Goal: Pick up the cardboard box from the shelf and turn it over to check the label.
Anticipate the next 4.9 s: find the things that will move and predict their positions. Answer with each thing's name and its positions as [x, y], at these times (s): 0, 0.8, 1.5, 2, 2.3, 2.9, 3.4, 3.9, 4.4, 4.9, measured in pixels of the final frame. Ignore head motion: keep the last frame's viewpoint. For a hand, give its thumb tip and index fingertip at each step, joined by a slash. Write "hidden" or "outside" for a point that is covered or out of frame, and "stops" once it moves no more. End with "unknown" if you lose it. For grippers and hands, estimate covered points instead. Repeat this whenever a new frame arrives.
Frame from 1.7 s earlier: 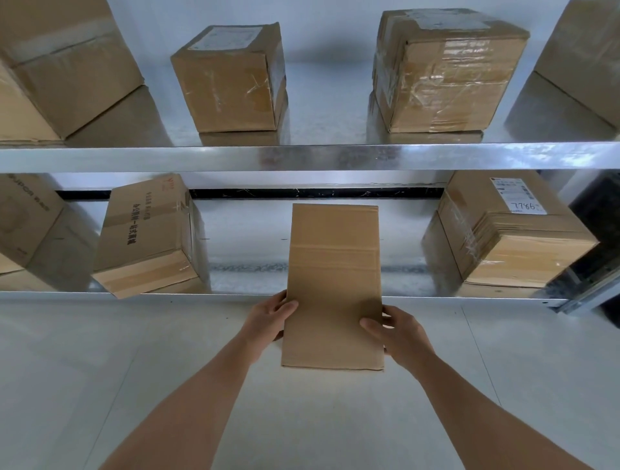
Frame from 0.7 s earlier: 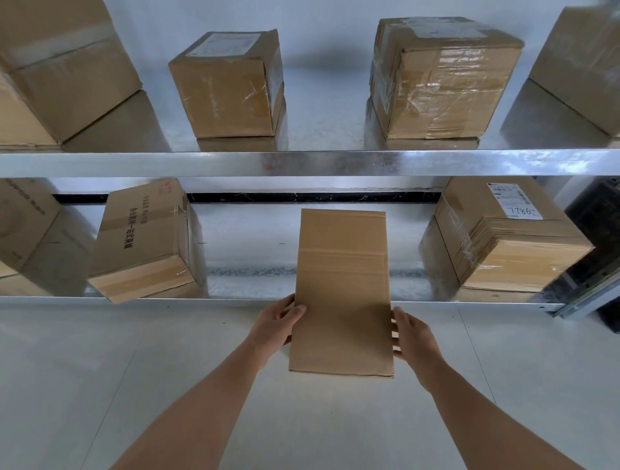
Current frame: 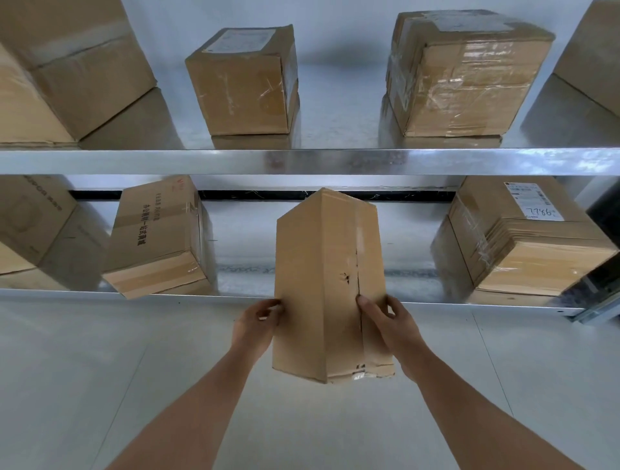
plain cardboard box with white label: [329, 286] [348, 293] [341, 293] [312, 291] [331, 294] [348, 299] [347, 299] [347, 299] [336, 268] [337, 239]
left hand: [284, 306]/[285, 303] [323, 301]/[317, 289] [314, 299]/[313, 290] [261, 294]/[257, 290] [285, 289]/[291, 289] [321, 317]/[308, 289] [322, 316]/[307, 290] [322, 315]/[304, 292] [299, 284]/[298, 272] [305, 235]/[294, 226]
right hand: [359, 297]/[373, 295] [372, 308]/[378, 301] [373, 305]/[374, 306] [336, 323]/[362, 298] [349, 325]/[370, 304] [369, 323]/[387, 300] [370, 324]/[385, 309] [369, 322]/[384, 312] [373, 287]/[367, 279] [370, 237]/[362, 238]

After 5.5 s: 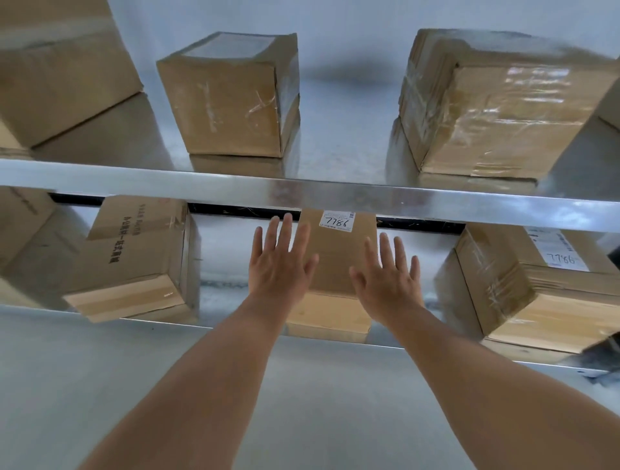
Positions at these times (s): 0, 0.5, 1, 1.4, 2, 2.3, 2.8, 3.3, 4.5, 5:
flat cardboard box with Chinese text and red logo: [132, 258] [132, 258] [132, 258] [132, 258] [129, 255] [129, 268] [116, 304] [117, 306] [113, 297] [81, 310]
left hand: [314, 250]/[302, 216] [248, 261]/[234, 222] [82, 259]/[83, 224] [46, 259]/[50, 226] [92, 273]/[105, 258] [71, 291]/[89, 274] [30, 355]/[56, 338] [22, 361]/[56, 332] [38, 354]/[62, 330] [6, 320]/[55, 324]
right hand: [356, 265]/[372, 236] [327, 270]/[347, 231] [129, 265]/[165, 232] [82, 257]/[115, 226] [128, 264]/[165, 249] [123, 287]/[154, 284] [109, 367]/[130, 362] [113, 373]/[131, 368] [95, 341]/[131, 349] [32, 348]/[78, 336]

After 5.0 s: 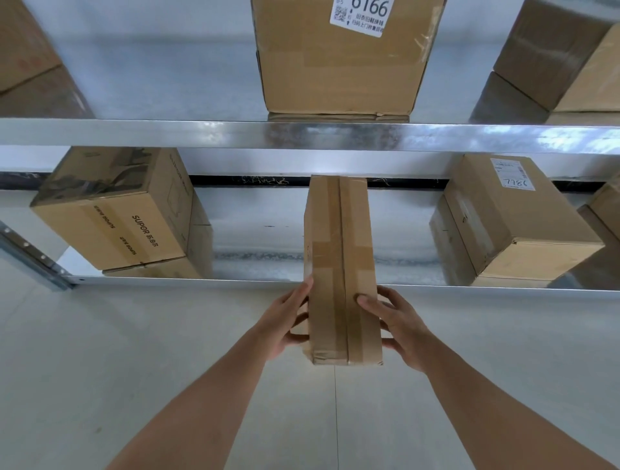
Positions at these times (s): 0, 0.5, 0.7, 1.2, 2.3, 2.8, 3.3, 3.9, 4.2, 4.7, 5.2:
flat cardboard box with Chinese text and red logo: [341, 270] [333, 271] [333, 271] [332, 272] [339, 279] [337, 282] [336, 282] [336, 280] [338, 266] [340, 242] [341, 226]
left hand: [317, 278]/[320, 284] [321, 294]/[314, 283] [322, 293]/[313, 282] [318, 289]/[315, 282] [292, 283]/[305, 297] [294, 305]/[301, 289] [294, 305]/[300, 287] [297, 301]/[298, 291] [297, 290]/[306, 278] [303, 259]/[313, 250] [307, 235]/[316, 230]
right hand: [357, 299]/[363, 291] [346, 298]/[353, 286] [344, 297]/[352, 285] [347, 295]/[352, 289] [359, 314]/[381, 300] [363, 315]/[376, 301] [364, 315]/[378, 301] [365, 310]/[380, 295] [372, 287]/[384, 279] [370, 259]/[376, 253] [370, 233]/[377, 233]

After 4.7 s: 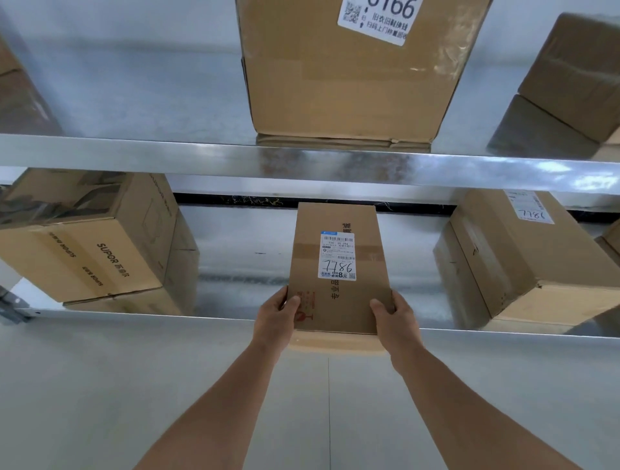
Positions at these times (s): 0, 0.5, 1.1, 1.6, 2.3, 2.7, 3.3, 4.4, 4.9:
flat cardboard box with Chinese text and red logo: [338, 277] [340, 258] stops
SUPOR kettle cardboard box: [89, 233] [89, 233] [89, 233] [89, 233] [89, 233] [92, 233] [79, 263] [68, 300] [67, 301]
left hand: [295, 299]/[308, 290] [301, 269]/[312, 264] [315, 254]/[295, 216] [127, 237]/[113, 194] outside [16, 217]/[35, 203] outside outside outside
right hand: [373, 299]/[380, 292] [373, 268]/[380, 266] [356, 260]/[374, 222] [199, 245]/[226, 201] [16, 216]/[55, 186] [67, 209]/[100, 214] [70, 270]/[106, 272] [29, 360]/[71, 342] [40, 341]/[61, 345]

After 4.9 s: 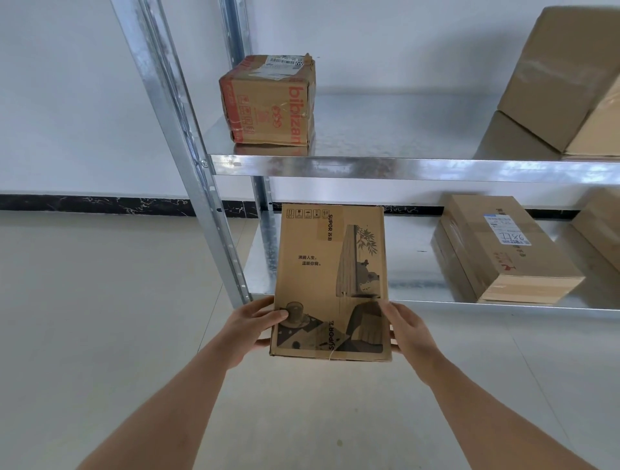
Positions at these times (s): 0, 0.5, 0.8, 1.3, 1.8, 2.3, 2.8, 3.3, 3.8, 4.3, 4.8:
left hand: [287, 315]/[284, 299] [260, 310]/[268, 302] [263, 291]/[264, 290] [292, 291]/[287, 283] [294, 293]/[287, 284] [289, 283]/[293, 284] [268, 292]/[267, 288] [298, 283]/[306, 296] [300, 294]/[300, 288] [302, 296]/[300, 288] [299, 291]/[303, 289]
right hand: [380, 300]/[374, 307] [376, 300]/[408, 297] [362, 298]/[375, 299] [362, 301]/[375, 291] [362, 302]/[375, 292] [406, 290]/[388, 298] [384, 294]/[394, 304] [363, 297]/[379, 285] [358, 296]/[372, 285] [359, 297]/[372, 287] [407, 285]/[384, 292]

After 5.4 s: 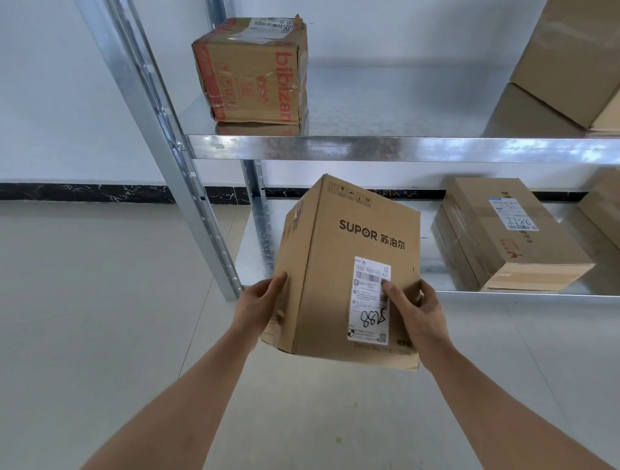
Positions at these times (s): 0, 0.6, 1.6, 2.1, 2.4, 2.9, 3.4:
SUPOR kettle cardboard box: [347, 275] [330, 280] [325, 267] [321, 254] [312, 228] [311, 221] [311, 216]
left hand: [284, 272]/[288, 278] [287, 285]/[282, 271] [272, 275]/[275, 274] [266, 255]/[276, 245] [266, 219]/[274, 213] [269, 201]/[276, 198] [296, 192]/[281, 163]
right hand: [383, 283]/[403, 278] [366, 287]/[373, 278] [376, 275]/[380, 279] [369, 258]/[363, 251] [356, 218]/[347, 223] [351, 201]/[344, 208] [324, 204]/[338, 175]

